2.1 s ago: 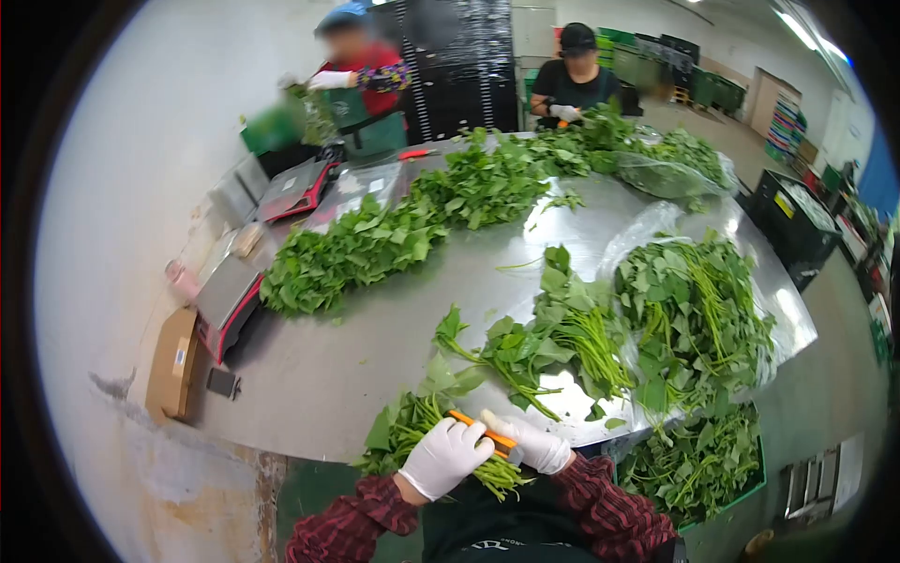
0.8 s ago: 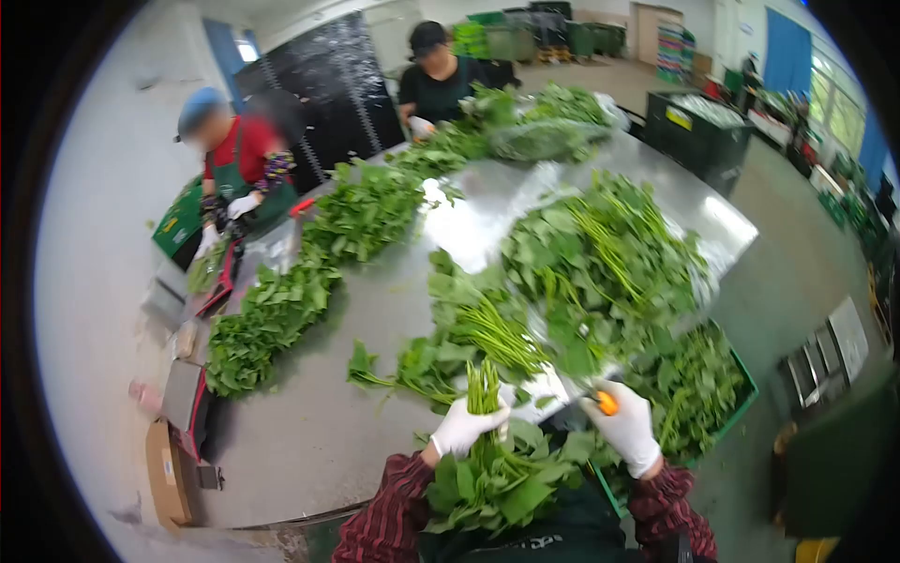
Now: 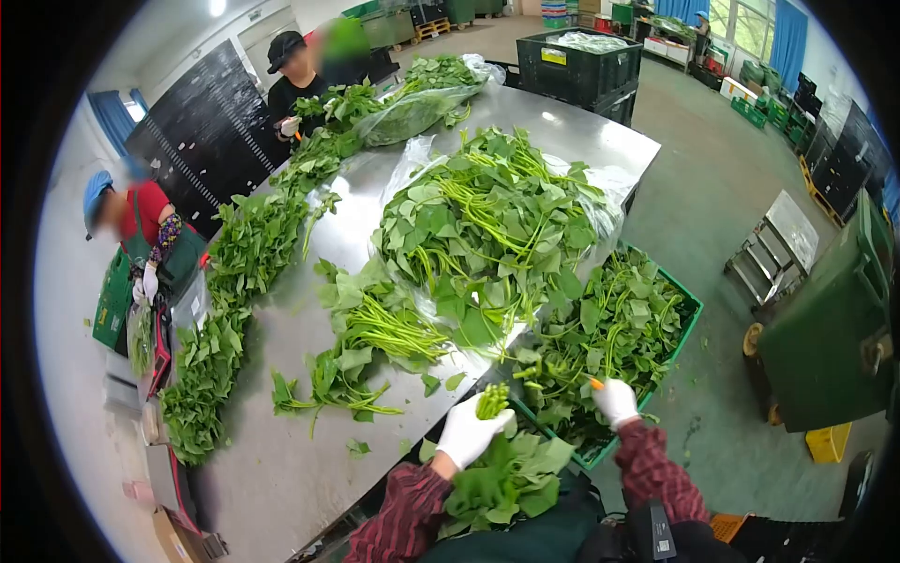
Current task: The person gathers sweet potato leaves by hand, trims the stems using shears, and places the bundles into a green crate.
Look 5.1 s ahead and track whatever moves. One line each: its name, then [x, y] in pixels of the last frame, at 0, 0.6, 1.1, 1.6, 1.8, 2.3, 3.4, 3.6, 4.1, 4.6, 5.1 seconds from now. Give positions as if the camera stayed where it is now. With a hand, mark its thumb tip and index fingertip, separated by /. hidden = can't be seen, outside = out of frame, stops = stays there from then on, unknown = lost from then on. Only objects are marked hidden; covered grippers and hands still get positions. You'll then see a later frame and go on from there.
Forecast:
orange utility knife: [595, 383] [565, 394] [531, 413] [519, 412] [550, 402] [521, 395] [350, 433] [328, 436] stops
large bundle of sweet potato leaves: [501, 467] [460, 443] [454, 451] [444, 445] [441, 444] [246, 443] [232, 485] [244, 474] [248, 473] [252, 461] [260, 488]
left hand: [511, 412]/[503, 406] [476, 414]/[477, 395] [473, 416]/[474, 401] [472, 413]/[472, 403] [453, 402]/[452, 399] [216, 448]/[220, 442] [227, 489]/[228, 472] [228, 488]/[230, 470] [227, 483]/[233, 459] [216, 477]/[223, 475] [290, 479]/[272, 471]
right hand: [585, 391]/[592, 391] [555, 401]/[565, 398] [537, 408]/[546, 406] [496, 417]/[502, 405] [529, 402]/[530, 396] [499, 406]/[510, 403] [236, 491]/[236, 483] [236, 450]/[248, 452] [257, 470]/[263, 466] [275, 507]/[295, 498] [260, 482]/[266, 460]

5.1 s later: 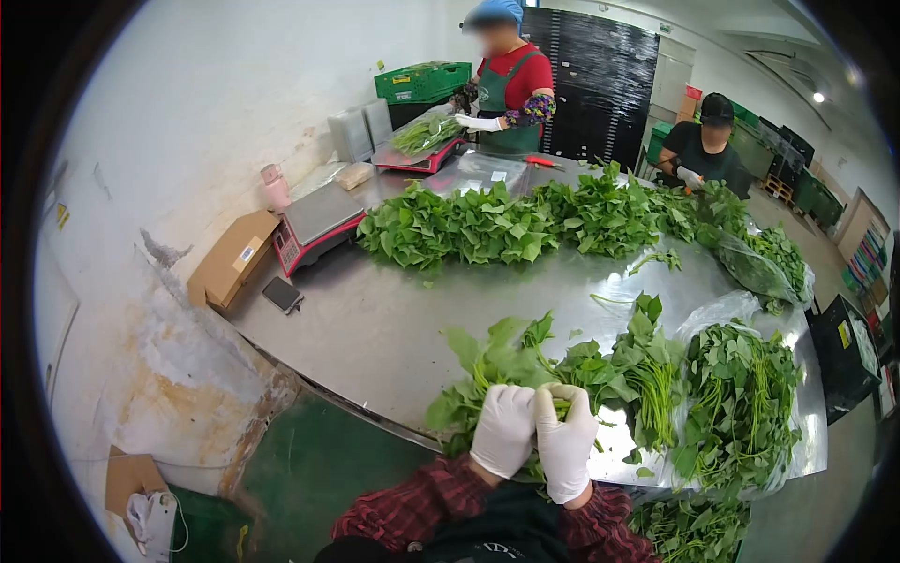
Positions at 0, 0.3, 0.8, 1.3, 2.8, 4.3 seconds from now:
large bundle of sweet potato leaves: [506, 391] [549, 425] [593, 482] [594, 453] [417, 215] [416, 216]
left hand: [541, 418]/[543, 399] [562, 464]/[571, 407] [580, 520]/[595, 448] [589, 463]/[606, 403] [478, 195]/[478, 191] unknown
right hand: [530, 397]/[553, 389] [585, 399]/[586, 410] [655, 405]/[638, 417] [663, 368]/[638, 385] [635, 431]/[625, 437] unknown

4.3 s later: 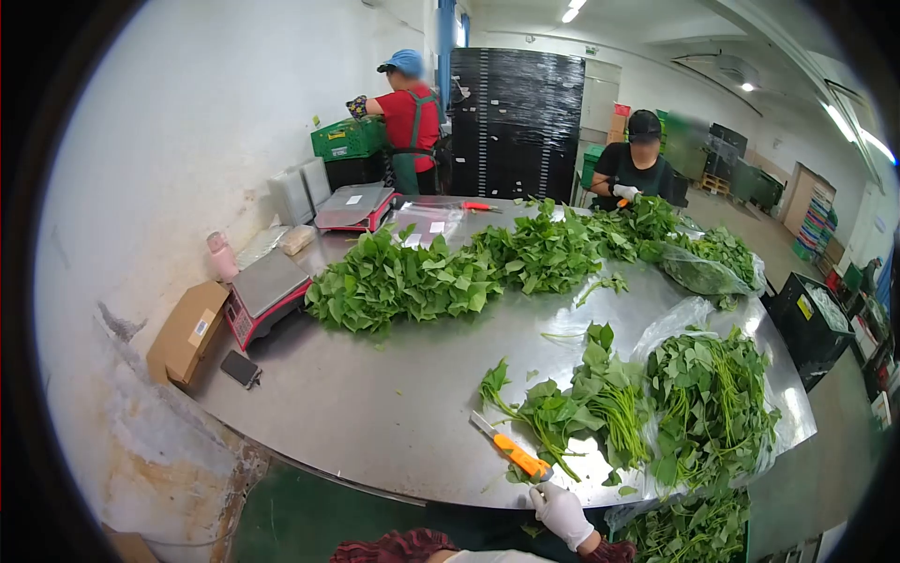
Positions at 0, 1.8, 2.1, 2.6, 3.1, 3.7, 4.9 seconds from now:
orange utility knife: [512, 449] [512, 449] [512, 449] [512, 449] [512, 449] [503, 442] [678, 533]
small clump of loose leaf scraps: [543, 412] [543, 412] [543, 412] [543, 412] [543, 412] [543, 412] [523, 402]

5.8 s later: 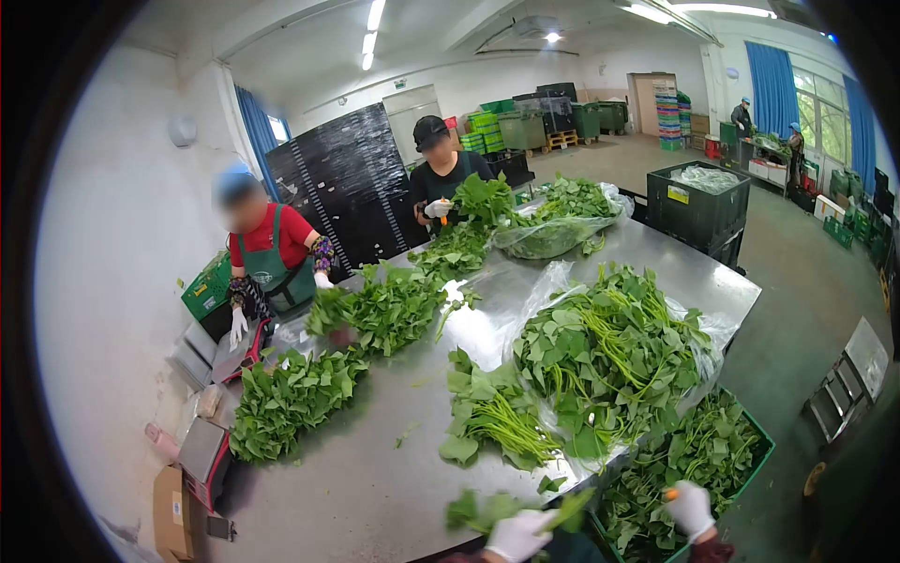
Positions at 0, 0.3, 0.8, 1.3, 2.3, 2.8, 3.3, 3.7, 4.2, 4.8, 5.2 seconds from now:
orange utility knife: [669, 494] [781, 455] [566, 466] [543, 433] [355, 517] [304, 513] [304, 513] [346, 529] [315, 525] stops
small bunch of sweet potato sprigs: hidden hidden hidden hidden [505, 424] [510, 393] [575, 342] [608, 332] [485, 379] [401, 469] [401, 470]
left hand: [551, 531]/[555, 515] [674, 531]/[693, 500] [523, 556]/[523, 544] [520, 552]/[524, 541] [366, 532]/[346, 512] [401, 541]/[395, 517] outside [349, 539]/[347, 520] [390, 502]/[387, 491] [416, 482]/[431, 475] [424, 486]/[442, 478]
right hand: [667, 499]/[675, 497] [780, 457]/[781, 453] [564, 469]/[568, 461] [547, 434]/[551, 434] [518, 441]/[525, 435] [538, 407]/[542, 409] [588, 368]/[588, 373] [593, 366]/[589, 374] [504, 422]/[510, 426] [469, 485]/[479, 484] [479, 463]/[482, 478]

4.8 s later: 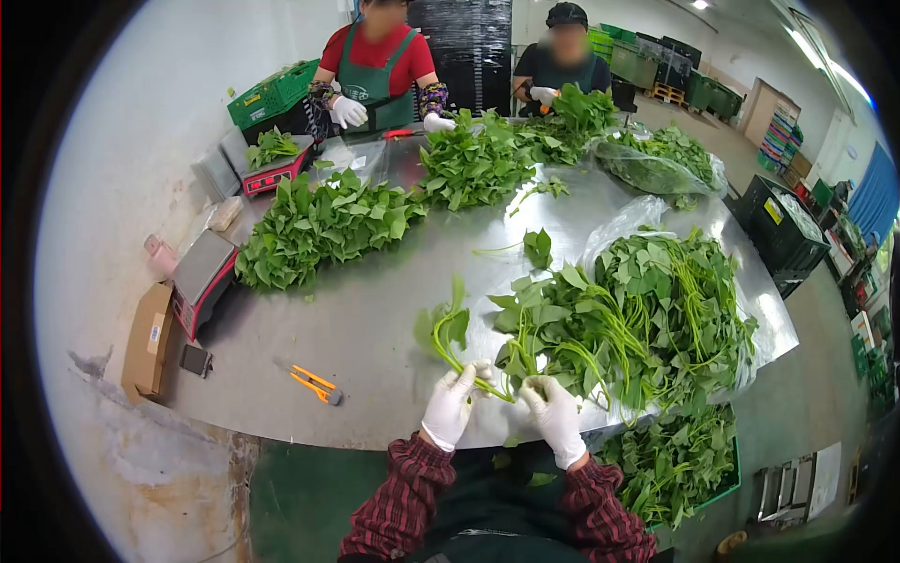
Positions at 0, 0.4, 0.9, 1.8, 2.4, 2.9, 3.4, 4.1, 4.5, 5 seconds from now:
small bunch of sweet potato sprigs: [453, 345] [457, 347] [447, 351] [486, 350] [516, 365] [536, 377] [542, 382] [420, 381] [423, 369] [476, 379]
leafy sweet potato stem: hidden hidden hidden hidden hidden hidden [582, 360] [548, 381] [555, 345] [517, 377]
left hand: [469, 368]/[486, 364] [481, 376]/[502, 373] [465, 379]/[479, 370] [470, 390]/[504, 401] [486, 421]/[512, 434] [512, 441]/[523, 441] [518, 442]/[523, 440] [438, 387]/[460, 390] [459, 394]/[477, 392] [524, 414]/[535, 415]
right hand: [522, 389]/[530, 391] [552, 369]/[546, 388] [616, 398]/[620, 421] [706, 405]/[695, 398] [568, 399]/[560, 413] [567, 390]/[567, 375] [568, 405]/[572, 402] [552, 454]/[570, 455] [561, 414]/[554, 429] [584, 423]/[578, 430]

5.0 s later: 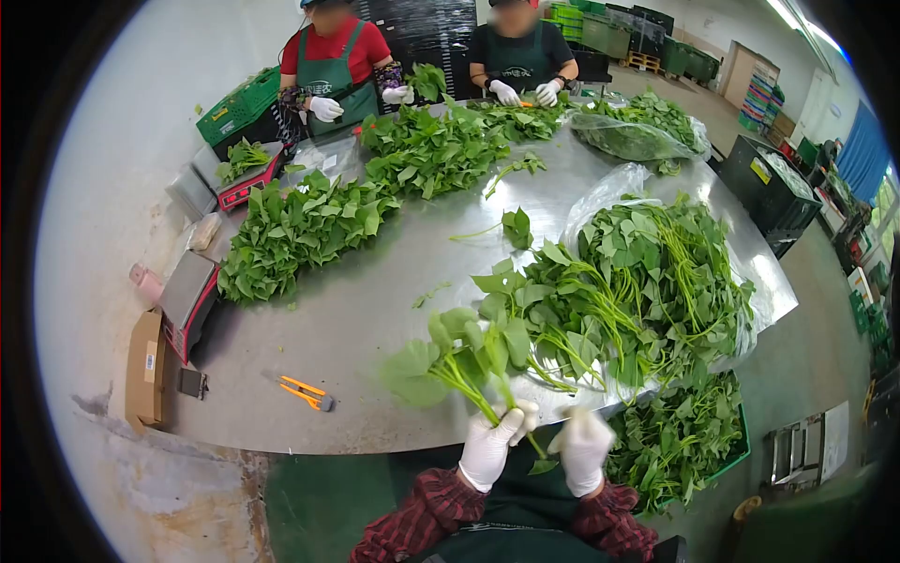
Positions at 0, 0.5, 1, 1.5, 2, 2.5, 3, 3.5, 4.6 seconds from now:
small bunch of sweet potato sprigs: [457, 374] [495, 367] [505, 371] [497, 378] [438, 379] [452, 378] [450, 383] [448, 379] [456, 365]
leafy sweet potato stem: [499, 369] [535, 362] [538, 362] [536, 363] hidden hidden hidden hidden hidden
left hand: [510, 407]/[523, 406] [507, 418]/[527, 414] [501, 409]/[528, 417] [509, 409]/[522, 421] [459, 388]/[476, 396] [508, 403]/[512, 419] [462, 382]/[488, 381] [468, 392]/[491, 395] [497, 393]/[506, 386]
right hand: [578, 409]/[572, 416] [580, 407]/[570, 401] [551, 400]/[544, 398] [539, 407]/[531, 415] [704, 383]/[699, 384] [519, 425]/[523, 414] [558, 408]/[555, 411] [527, 427]/[526, 441] [542, 406]/[544, 405]

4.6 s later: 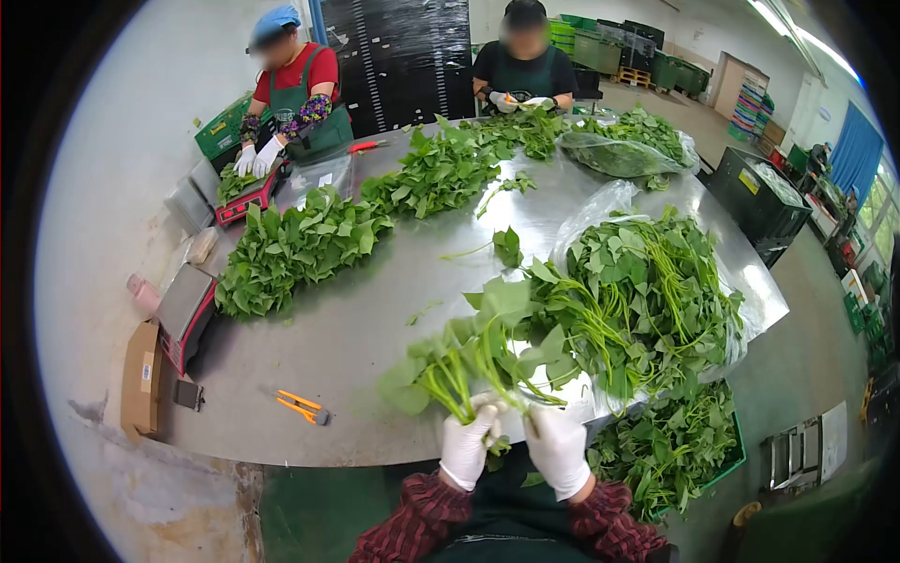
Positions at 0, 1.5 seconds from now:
small bunch of sweet potato sprigs: [447, 379] [424, 397]
left hand: [487, 405]/[496, 399] [469, 408]/[469, 407]

